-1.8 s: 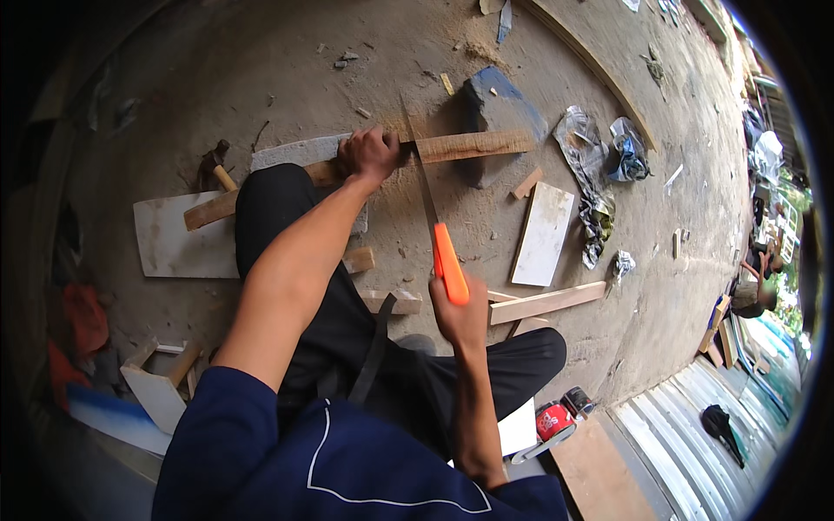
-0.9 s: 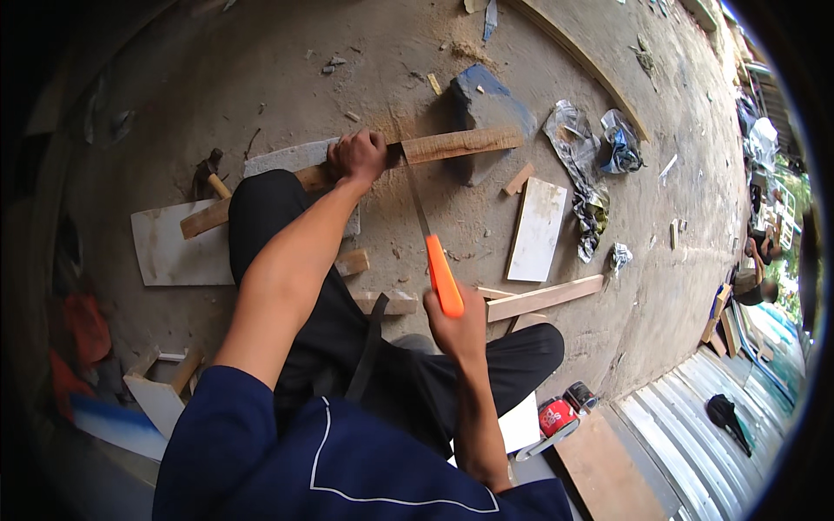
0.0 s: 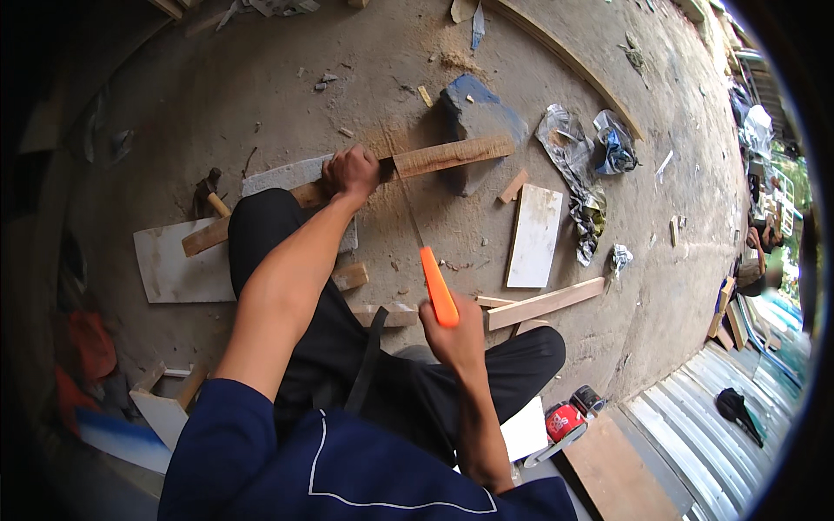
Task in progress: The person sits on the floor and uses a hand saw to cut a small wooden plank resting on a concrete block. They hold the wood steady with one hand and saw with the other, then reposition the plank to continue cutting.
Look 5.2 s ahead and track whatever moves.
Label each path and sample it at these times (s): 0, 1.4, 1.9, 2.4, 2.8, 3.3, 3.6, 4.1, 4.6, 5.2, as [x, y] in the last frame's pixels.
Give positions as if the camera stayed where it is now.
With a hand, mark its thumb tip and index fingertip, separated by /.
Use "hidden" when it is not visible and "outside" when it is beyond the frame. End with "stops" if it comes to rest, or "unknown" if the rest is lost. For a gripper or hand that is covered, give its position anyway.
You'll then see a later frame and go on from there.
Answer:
hand saw with orange handle: [426, 254] [435, 278] [442, 296] [440, 277] [447, 299] [446, 298] [433, 256] [443, 281] [449, 301] [431, 241]
right hand: [423, 303]/[433, 306] [431, 326]/[438, 326] [436, 327]/[441, 327] [436, 321]/[443, 327] [440, 335]/[447, 340] [438, 342]/[447, 347] [431, 302]/[439, 310] [439, 329]/[449, 333] [439, 336]/[448, 341] [430, 285]/[437, 293]

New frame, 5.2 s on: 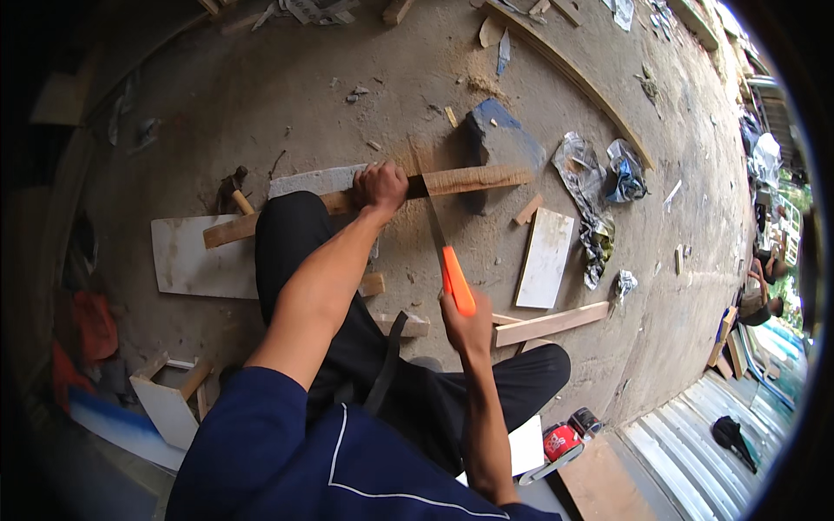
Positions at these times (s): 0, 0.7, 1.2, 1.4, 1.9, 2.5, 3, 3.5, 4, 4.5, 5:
hand saw with orange handle: [448, 254] [450, 285] [454, 302] [445, 253] [433, 237] [438, 237] [443, 275] [453, 297] [455, 314] [457, 318] [460, 309]
right hand: [445, 295]/[451, 303] [443, 329]/[450, 334] [444, 347]/[451, 348] [442, 296]/[449, 303] [431, 278]/[439, 285] [431, 280]/[438, 288] [435, 317]/[442, 324] [444, 338]/[452, 343] [445, 350]/[451, 354] [447, 357]/[450, 359] [450, 349]/[455, 351]

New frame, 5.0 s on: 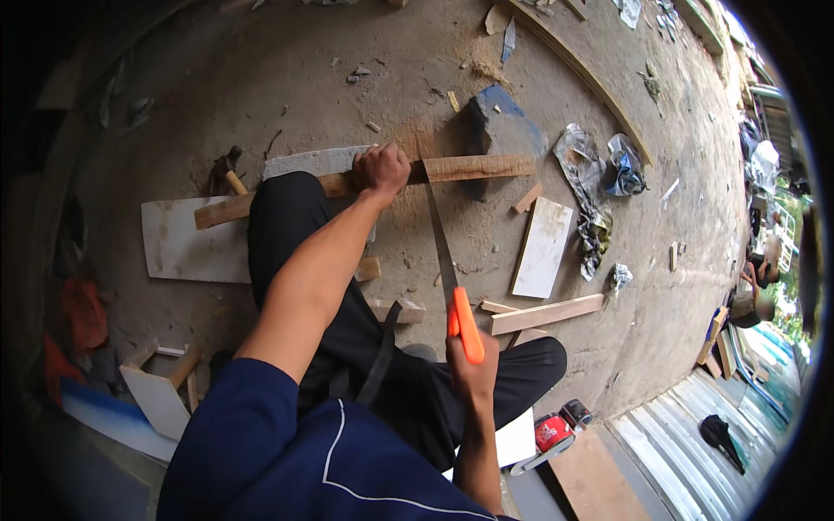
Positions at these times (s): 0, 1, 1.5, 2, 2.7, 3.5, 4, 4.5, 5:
hand saw with orange handle: [460, 294] [446, 260] [441, 244] [438, 228] [446, 296] [442, 232] [440, 270] [445, 279] [442, 299]
right hand: [449, 335]/[454, 337] [435, 303]/[440, 308] [431, 285]/[437, 292] [431, 267]/[438, 274] [432, 331]/[437, 333] [433, 280]/[440, 288] [432, 307]/[438, 312] [435, 315]/[440, 320] [429, 331]/[435, 335]

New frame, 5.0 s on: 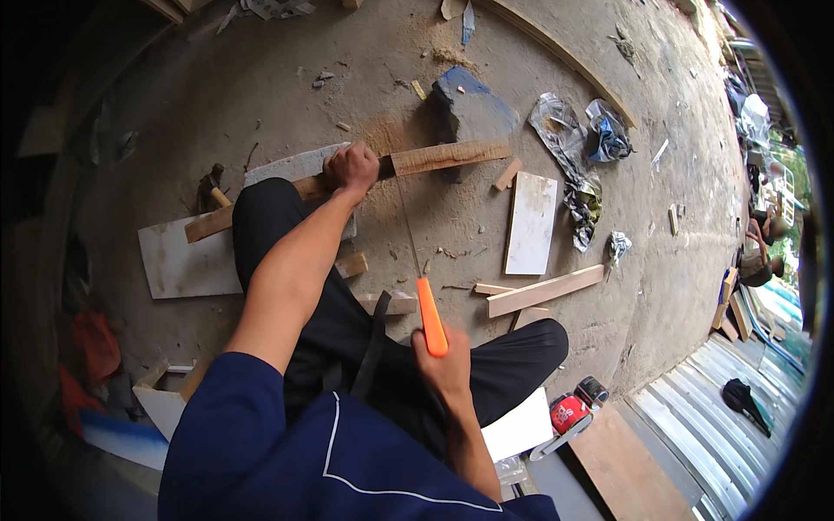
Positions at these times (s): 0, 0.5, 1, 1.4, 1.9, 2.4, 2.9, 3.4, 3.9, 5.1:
hand saw with orange handle: [424, 285] [420, 274] [407, 231] [411, 234] [412, 216] [410, 229] [423, 254] [435, 287] [428, 292] [421, 250]
right hand: [413, 319]/[421, 323] [410, 311]/[418, 314] [400, 269]/[409, 274] [406, 271]/[415, 276] [404, 246]/[413, 251] [403, 269]/[409, 272] [417, 299]/[423, 304] [424, 324]/[428, 329] [418, 332]/[425, 336] [419, 302]/[425, 307]

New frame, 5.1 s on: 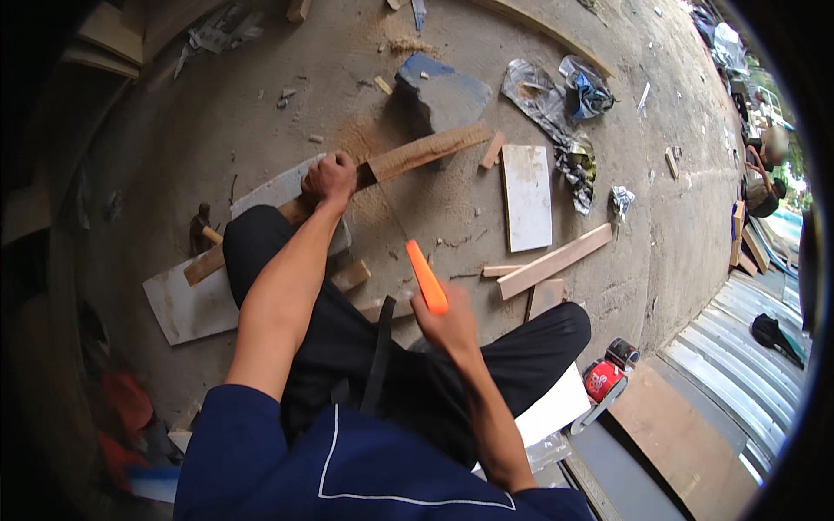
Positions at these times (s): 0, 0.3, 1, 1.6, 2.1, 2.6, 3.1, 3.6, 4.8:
hand saw with orange handle: [413, 247] [407, 243] [432, 282] [415, 251] [427, 286] [424, 302] [419, 301] [423, 299] [406, 226]
right hand: [421, 300]/[429, 304] [409, 295]/[420, 297] [429, 315]/[435, 317] [416, 294]/[424, 296] [421, 315]/[428, 313] [418, 335]/[425, 328] [414, 333]/[422, 325] [421, 330]/[426, 321] [407, 272]/[419, 275]

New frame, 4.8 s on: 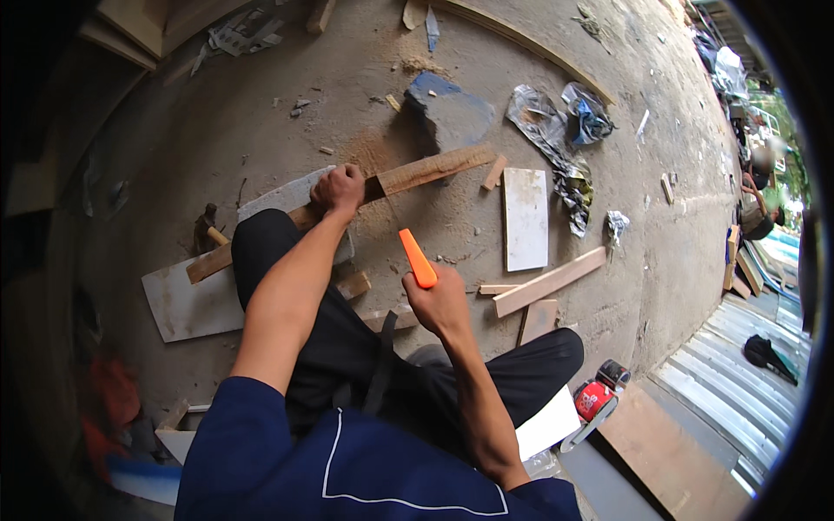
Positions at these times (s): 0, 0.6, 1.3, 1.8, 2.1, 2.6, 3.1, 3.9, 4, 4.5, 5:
hand saw with orange handle: [405, 236] [397, 244] [398, 250] [400, 252] [407, 268] [410, 247] [457, 248] [441, 264] [428, 261] [409, 264] [408, 264]
long brown wooden plank: [371, 189] [366, 186] [377, 205] [376, 196] [371, 201] [367, 182] [373, 189] [374, 191] [372, 192] [363, 193] [356, 193]
left hand: [348, 166]/[346, 176] [342, 163]/[341, 173] [357, 181]/[358, 190] [358, 174]/[355, 181] [370, 209]/[358, 194] [368, 200]/[351, 175] [374, 207]/[358, 181] [364, 179]/[355, 182] [367, 185]/[356, 184] [355, 189]/[355, 182] [349, 186]/[348, 182]
right hand: [405, 280]/[416, 284] [394, 285]/[404, 287] [396, 286]/[405, 291] [395, 288]/[404, 292] [402, 300]/[407, 300] [413, 282]/[422, 285] [451, 294]/[455, 298] [438, 304]/[445, 304] [429, 302]/[436, 301] [414, 304]/[418, 300] [414, 306]/[421, 303]

